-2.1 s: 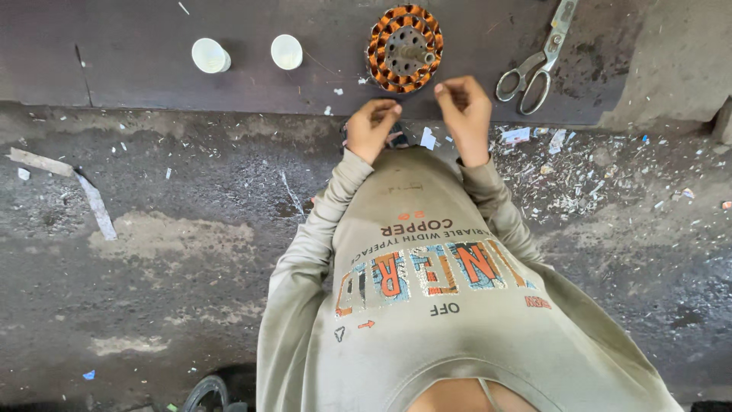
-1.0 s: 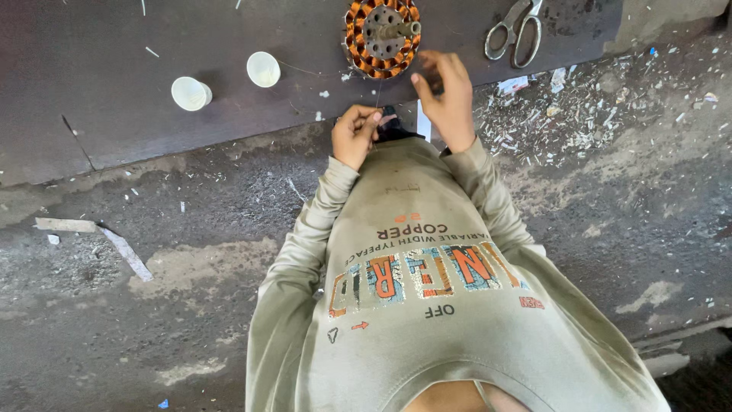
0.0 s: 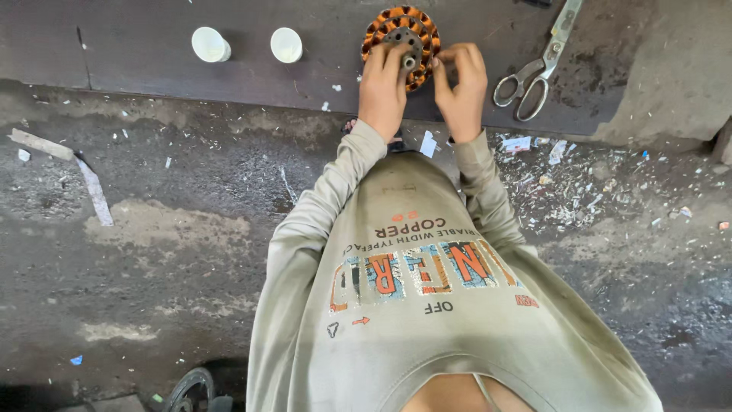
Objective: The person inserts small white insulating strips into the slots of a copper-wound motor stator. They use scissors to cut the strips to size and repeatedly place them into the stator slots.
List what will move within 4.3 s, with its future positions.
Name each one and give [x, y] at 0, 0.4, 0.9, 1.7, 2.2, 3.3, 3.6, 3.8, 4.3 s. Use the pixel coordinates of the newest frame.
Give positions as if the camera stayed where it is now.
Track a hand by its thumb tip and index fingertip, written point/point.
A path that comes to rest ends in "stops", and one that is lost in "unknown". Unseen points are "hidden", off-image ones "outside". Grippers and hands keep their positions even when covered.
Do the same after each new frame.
copper-wound motor stator: [401, 47] [409, 44] [415, 53] [415, 53] [415, 53] [415, 53] [415, 53] [415, 53] [384, 54]
thin white insulating strip: hidden hidden hidden hidden hidden [427, 120] [444, 108] [440, 107] hidden
left hand: [404, 65]/[405, 41] [410, 64]/[416, 43] [236, 48]/[238, 37] [223, 55]/[221, 56] [225, 59]/[222, 57] [414, 123]/[418, 107] [433, 110]/[438, 93] [428, 115]/[432, 95] [401, 104]/[401, 86]
right hand: [438, 59]/[443, 57] [436, 72]/[440, 73] [463, 79]/[461, 81] [447, 92]/[447, 92] [448, 92]/[447, 92] [449, 115]/[445, 104] [454, 116]/[451, 113] [452, 109]/[454, 107] [449, 96]/[460, 90]

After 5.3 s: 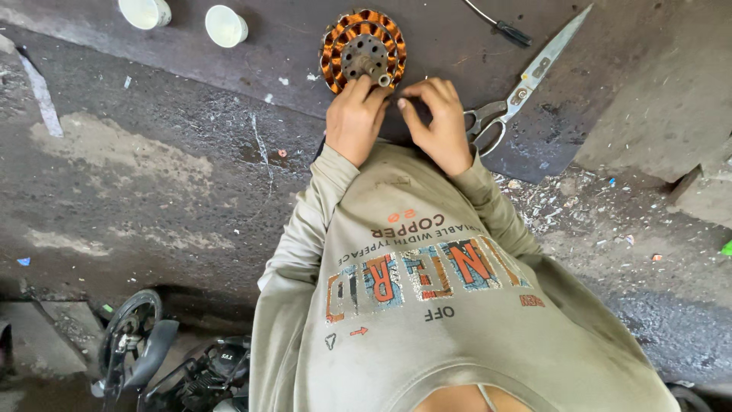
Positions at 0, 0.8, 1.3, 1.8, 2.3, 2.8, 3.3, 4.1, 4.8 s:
copper-wound motor stator: [364, 53] [363, 54] [366, 55] [364, 55] [360, 64] [361, 67] [356, 65] [361, 68] [363, 67]
right hand: [405, 104]/[408, 93] [399, 100]/[404, 95] [403, 100]/[410, 90] [406, 91]/[409, 102] [407, 100]/[411, 94] [439, 86]/[443, 90] [415, 92]/[424, 93] [419, 95]/[426, 84] [418, 95]/[425, 85]

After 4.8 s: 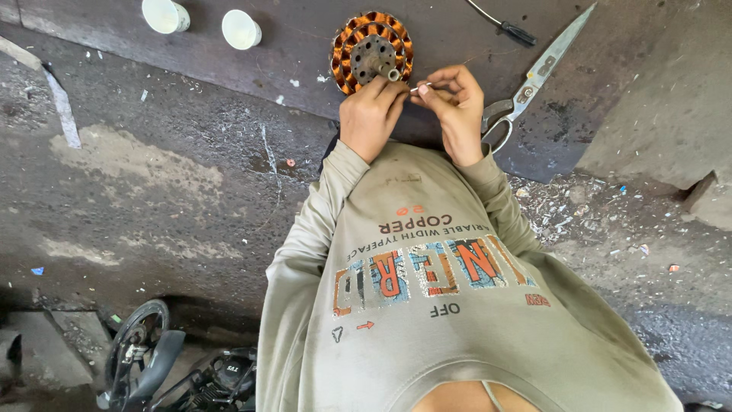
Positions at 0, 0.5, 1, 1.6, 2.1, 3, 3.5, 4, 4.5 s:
thin white insulating strip: [420, 88] [417, 88] [404, 92] [406, 90] [401, 92] [396, 87] [396, 86] hidden hidden
left hand: [403, 95]/[404, 89] [403, 96]/[403, 90] [387, 92]/[391, 83] [392, 94]/[392, 87] [393, 93]/[386, 90] [398, 102]/[382, 87] [393, 98]/[385, 90] [391, 98]/[385, 85] [380, 96]/[381, 89]
right hand: [425, 88]/[432, 78] [422, 88]/[430, 80] [414, 93]/[421, 88] [408, 95]/[415, 83] [407, 94]/[411, 88] [407, 97]/[399, 85] [409, 98]/[403, 87] [406, 81]/[414, 51] [406, 87]/[416, 64]

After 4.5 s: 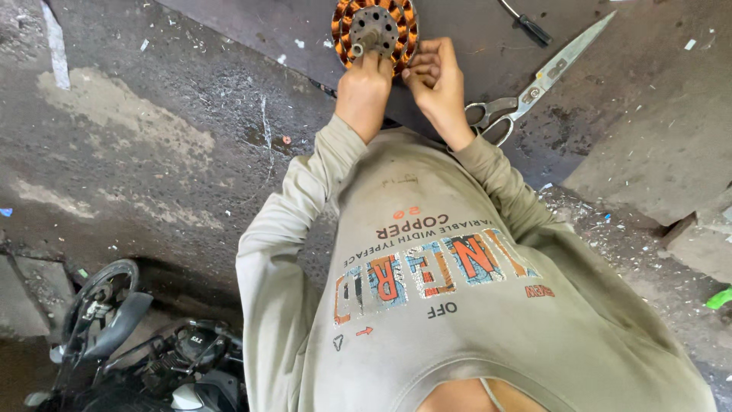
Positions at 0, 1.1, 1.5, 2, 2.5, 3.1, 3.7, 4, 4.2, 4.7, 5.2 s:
copper-wound motor stator: [374, 31] [386, 21] [388, 28] [409, 40] [431, 45] [471, 24] [471, 24] [471, 24] [471, 24] [509, 12] outside
left hand: [379, 78]/[381, 71] [388, 68]/[385, 55] [393, 68]/[386, 62] [382, 81]/[358, 39] [367, 92]/[367, 91] [339, 141]/[341, 139] [423, 61]/[415, 14] [429, 80]/[435, 85] [417, 125]/[420, 131] [456, 75]/[480, 24] [416, 62]/[412, 59]
right hand: [407, 72]/[421, 50] [417, 69]/[425, 56] [428, 58]/[435, 36] [431, 48]/[454, 28] [454, 48]/[475, 31] [421, 86]/[406, 90] [431, 131]/[424, 132] [426, 152]/[426, 151] [471, 120]/[451, 121] [441, 124]/[438, 122] [407, 118]/[410, 121]

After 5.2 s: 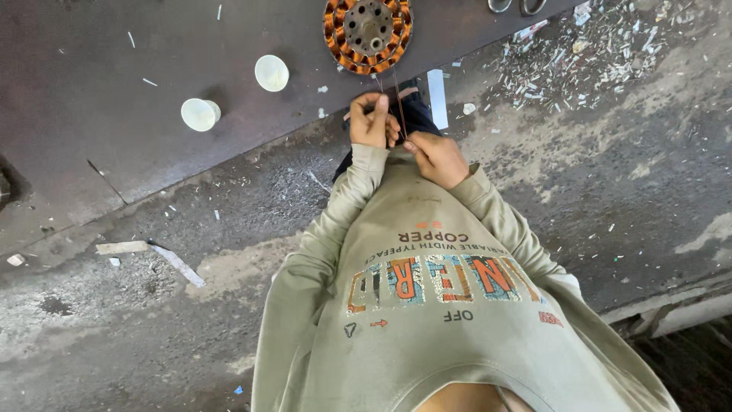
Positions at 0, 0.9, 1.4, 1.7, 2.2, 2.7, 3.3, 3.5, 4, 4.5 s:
large silver scissors: [517, 5] [517, 5] [517, 5] [517, 5] outside [479, 35] [469, 142] [446, 109] [448, 64] [501, 21]
left hand: [387, 102]/[384, 101] [423, 116]/[419, 101] [405, 56]/[406, 48] [400, 47]/[401, 40] [391, 30]/[391, 28] [389, 25]/[391, 23] [382, 15]/[386, 11] [381, 13]/[385, 7] [383, 19]/[387, 15] [372, 8]/[380, 1]
right hand: [408, 147]/[413, 148] [418, 83]/[412, 85] [492, 36]/[487, 55] outside [481, 23]/[511, 15] [467, 91]/[470, 83] [455, 168]/[462, 149] [443, 155]/[461, 141] [438, 125]/[474, 96] [490, 60]/[503, 85]

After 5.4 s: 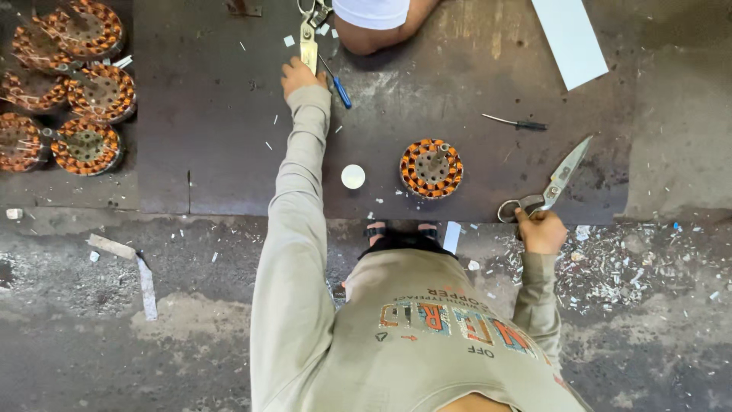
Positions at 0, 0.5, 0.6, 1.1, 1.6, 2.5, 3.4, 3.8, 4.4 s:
large silver scissors: [552, 192] [553, 190] [553, 188] [556, 189] [556, 180] [557, 187] [553, 179] [539, 176] [530, 174]
brass-tinted tailor shears: [308, 35] [257, 50] [234, 74] [223, 114] stops
bunch of small white paper pieces: [326, 30] [326, 30] [326, 30] [326, 30] [312, 12] [307, 93] [301, 85] hidden hidden
left hand: [323, 69]/[294, 59] [263, 92]/[246, 81] [239, 112]/[223, 102] [302, 65]/[296, 34] [329, 50]/[338, 24] [293, 105]/[306, 88] [316, 122]/[336, 110] [318, 122]/[328, 110] [336, 145]/[335, 143]
right hand: [516, 206]/[531, 218] [517, 204]/[533, 217] [517, 202]/[533, 216] [520, 202]/[539, 214] [518, 193]/[538, 205] [522, 200]/[542, 211] [518, 192]/[535, 203] [505, 191]/[523, 205] [496, 195]/[514, 206]

